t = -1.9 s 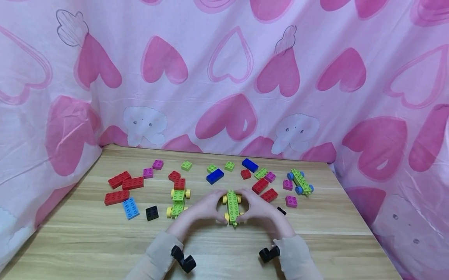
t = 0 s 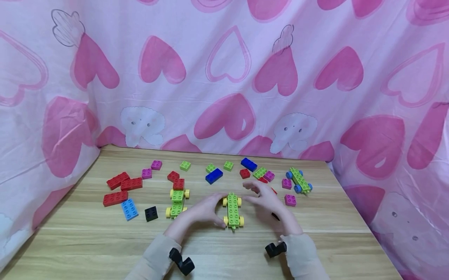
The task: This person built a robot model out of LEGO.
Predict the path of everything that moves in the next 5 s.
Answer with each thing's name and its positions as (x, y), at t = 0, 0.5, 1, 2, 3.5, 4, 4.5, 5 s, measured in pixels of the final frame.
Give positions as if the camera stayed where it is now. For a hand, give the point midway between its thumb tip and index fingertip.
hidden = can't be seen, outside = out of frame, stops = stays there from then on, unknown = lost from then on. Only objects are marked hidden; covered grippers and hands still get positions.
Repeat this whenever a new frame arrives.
magenta square LEGO brick: (269, 176) (269, 176) (269, 176) (270, 175) (272, 173) (266, 167) (255, 173) (244, 184)
right hand: (245, 192) (266, 177) (272, 174) (271, 175) (273, 172) (267, 167) (256, 175) (245, 186)

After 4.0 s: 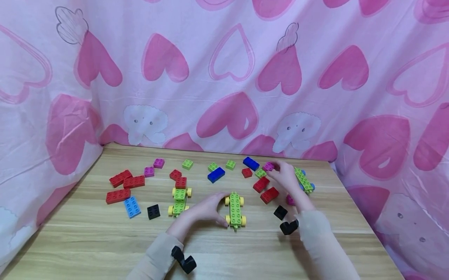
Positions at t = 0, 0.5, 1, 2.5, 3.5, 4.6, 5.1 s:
magenta square LEGO brick: (269, 166) (257, 173) (246, 183) (236, 200) stops
right hand: (270, 167) (258, 174) (247, 185) (236, 202) stops

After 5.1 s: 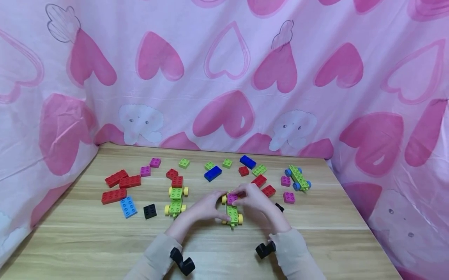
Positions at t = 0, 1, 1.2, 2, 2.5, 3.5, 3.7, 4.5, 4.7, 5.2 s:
right hand: (230, 200) (231, 201) (231, 200) (232, 199) (238, 189) (261, 167) stops

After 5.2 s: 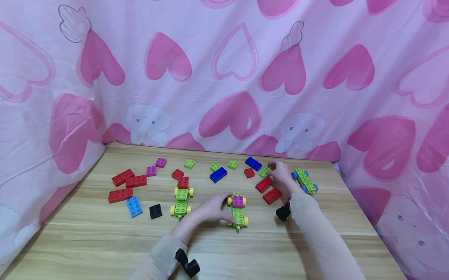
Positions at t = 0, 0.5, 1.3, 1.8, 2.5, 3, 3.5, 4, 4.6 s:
lime green rectangular LEGO brick: (265, 171) (267, 170) (267, 170) (267, 170) (268, 171) (271, 167) (268, 164) (260, 167) (248, 180)
right hand: (269, 169) (270, 169) (269, 169) (269, 169) (270, 170) (272, 166) (270, 165) (262, 168) (248, 182)

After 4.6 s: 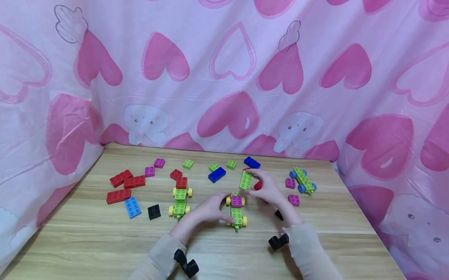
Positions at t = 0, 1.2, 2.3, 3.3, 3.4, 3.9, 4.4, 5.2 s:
lime green rectangular LEGO brick: (246, 180) (238, 199) stops
right hand: (247, 181) (238, 201) (238, 201) (237, 200) stops

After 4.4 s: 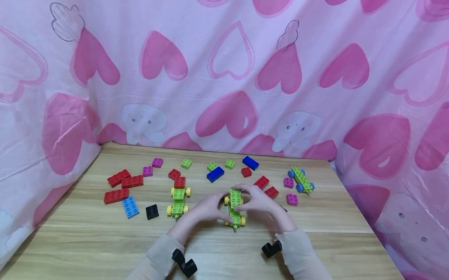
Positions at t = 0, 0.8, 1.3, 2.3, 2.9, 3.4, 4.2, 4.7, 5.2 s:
right hand: (233, 200) (232, 199) (233, 199) (232, 199) (232, 200) (236, 192) (247, 174) (246, 170) (244, 171)

